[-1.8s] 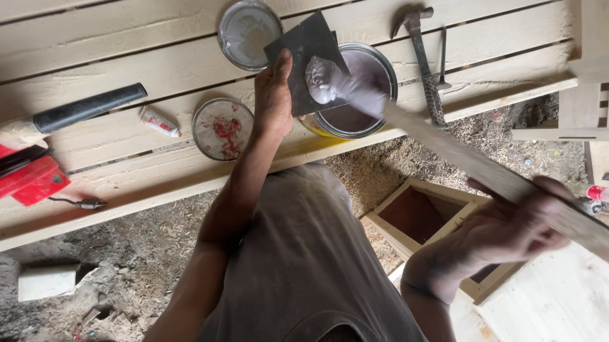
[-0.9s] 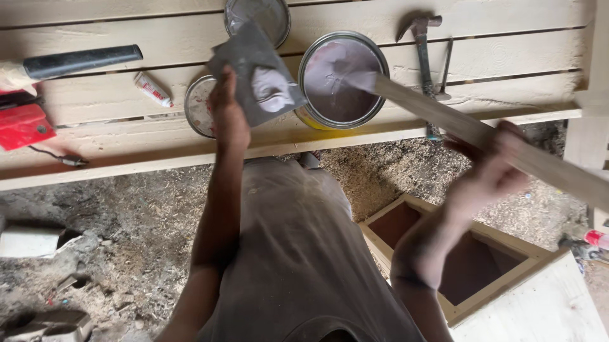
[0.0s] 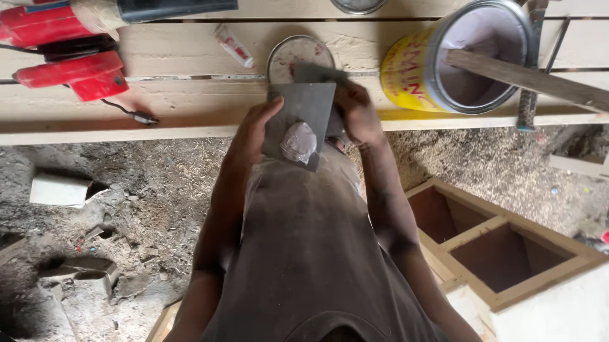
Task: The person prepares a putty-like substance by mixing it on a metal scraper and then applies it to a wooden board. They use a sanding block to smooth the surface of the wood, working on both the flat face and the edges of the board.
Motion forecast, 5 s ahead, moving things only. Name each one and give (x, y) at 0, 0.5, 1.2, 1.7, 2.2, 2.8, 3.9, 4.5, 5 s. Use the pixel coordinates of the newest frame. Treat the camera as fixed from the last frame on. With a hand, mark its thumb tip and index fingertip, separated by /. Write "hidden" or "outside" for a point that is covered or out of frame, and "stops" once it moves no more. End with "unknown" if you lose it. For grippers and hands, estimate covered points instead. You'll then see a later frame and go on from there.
large metal scraper plate with putty: (298, 123) (228, 84) (246, 73) (255, 79) (266, 67) (267, 60) (287, 72) (315, 91) (379, 172)
small metal scraper blade: (322, 95) (339, 95) (339, 94) (339, 96) (285, 78) (260, 64) (271, 72) (305, 102) (401, 200)
left hand: (273, 99)/(281, 98) (204, 62)/(226, 73) (224, 48)/(245, 56) (230, 57)/(250, 62) (245, 42)/(253, 67) (246, 33)/(254, 60) (267, 45)/(273, 71) (299, 63)/(299, 88) (391, 148)/(373, 157)
right hand: (340, 87)/(329, 81) (338, 83)/(340, 77) (338, 81)/(346, 80) (336, 83)/(343, 80) (289, 80)/(286, 75) (274, 70)/(262, 65) (269, 71)/(278, 67) (310, 104)/(309, 101) (407, 202)/(397, 201)

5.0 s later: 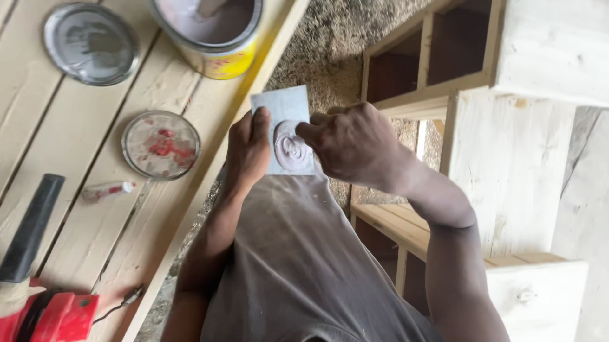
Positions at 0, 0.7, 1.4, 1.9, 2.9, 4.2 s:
large metal scraper plate with putty: (284, 130) (451, 97) (529, 66) (536, 105) (528, 107) (526, 97)
small metal scraper blade: (304, 136) (493, 94) (571, 59) (576, 98) (558, 104) (583, 81)
left hand: (264, 109)/(269, 126) (455, 69)/(436, 93) (544, 46)/(516, 63) (554, 84)/(525, 97) (544, 91)/(517, 102) (545, 77)/(517, 92)
right hand: (306, 133)/(305, 138) (496, 97)/(489, 106) (578, 51)/(567, 63) (579, 93)/(571, 103) (571, 100)/(562, 114) (581, 73)/(568, 86)

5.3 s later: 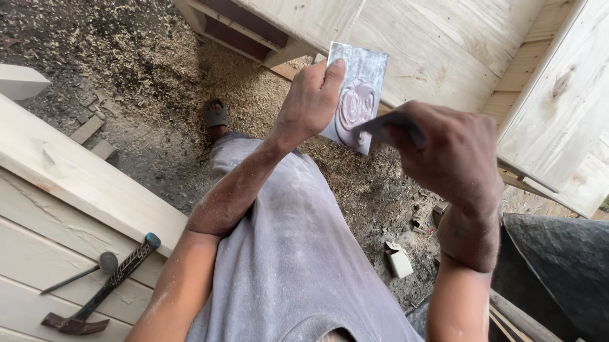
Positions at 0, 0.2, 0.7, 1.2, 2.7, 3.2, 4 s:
large metal scraper plate with putty: (352, 96) (355, 97) (357, 98) (354, 103) (344, 87) (343, 98) (331, 92)
small metal scraper blade: (388, 129) (385, 128) (374, 129) (381, 98) (357, 112) (382, 87) (401, 98)
left hand: (342, 60)/(341, 91) (342, 60)/(342, 91) (345, 63)/(344, 92) (343, 65)/(343, 94) (329, 54)/(335, 81) (329, 59)/(333, 88) (305, 51)/(329, 65)
right hand: (386, 129)/(396, 135) (376, 132)/(390, 137) (365, 115)/(382, 119) (377, 103)/(385, 111) (357, 88)/(368, 96) (374, 96)/(389, 100) (373, 130)/(370, 123)

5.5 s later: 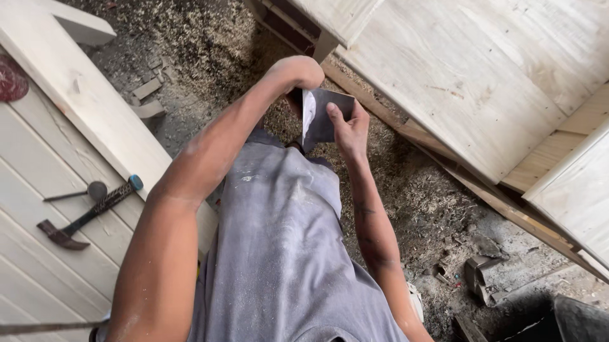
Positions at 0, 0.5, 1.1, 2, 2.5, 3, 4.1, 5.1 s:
large metal scraper plate with putty: (306, 114) (283, 106) (261, 39) (243, 40) (245, 63) (255, 20) (256, 50) (250, 28)
small metal scraper blade: (329, 118) (323, 135) (274, 91) (286, 35) (272, 89) (252, 62) (281, 69) (253, 71)
left hand: (305, 85)/(300, 88) (289, 76)/(277, 90) (222, 30)/(254, 34) outside/(230, 13) (252, 25)/(238, 43) (217, 10)/(246, 25) (268, 9)/(256, 24) (213, 16)/(239, 24)
right hand: (328, 104)/(332, 102) (328, 126)/(329, 117) (266, 107)/(266, 97) (288, 30)/(286, 17) (272, 75)/(275, 65) (244, 79)/(240, 64) (279, 54)/(283, 51) (239, 92)/(239, 71)

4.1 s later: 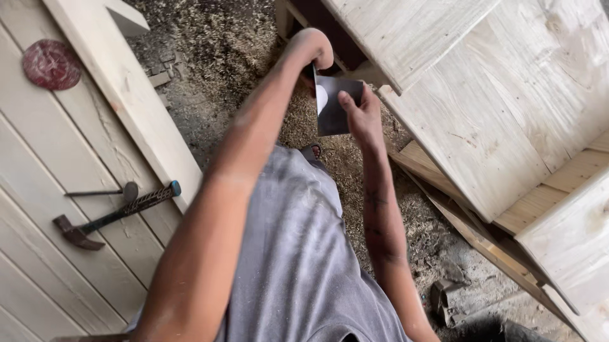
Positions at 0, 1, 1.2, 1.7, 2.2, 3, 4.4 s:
large metal scraper plate with putty: (315, 84) (324, 69) (321, 74) (296, 37) (282, 11) (251, 61) (274, 106)
small metal scraper blade: (339, 105) (338, 114) (349, 115) (373, 110) (320, 67) outside (368, 23)
left hand: (338, 52)/(319, 61) (297, 54)/(312, 61) (294, 52)/(313, 66) (254, 17)/(280, 33) outside/(271, 16) (218, 76)/(218, 80) (249, 123)/(250, 128)
right hand: (341, 94)/(342, 90) (318, 128)/(328, 113) (337, 123)/(341, 110) (365, 115)/(358, 103) (307, 94)/(288, 67) outside/(356, 1) (367, 37)/(350, 31)

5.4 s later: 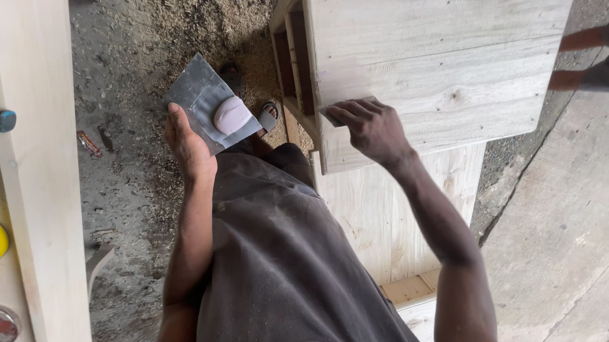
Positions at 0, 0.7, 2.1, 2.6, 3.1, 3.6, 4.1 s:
large metal scraper plate with putty: (211, 105) (219, 99) (239, 83) (247, 83) (247, 80) (262, 70) (269, 76)
small metal scraper blade: (343, 112) (394, 80) (413, 87) (427, 89) (398, 100) (452, 68) (486, 59)
left hand: (168, 107)/(175, 100) (180, 94)/(184, 91) (204, 71)/(212, 58) (218, 67)/(223, 55) (214, 64)/(221, 55) (237, 55)/(240, 44) (246, 63)/(247, 50)
right hand: (352, 110)/(329, 109) (390, 88)/(373, 81) (414, 94)/(395, 84) (422, 97)/(406, 87) (394, 110)/(380, 94) (434, 77)/(438, 61) (455, 66)/(456, 55)

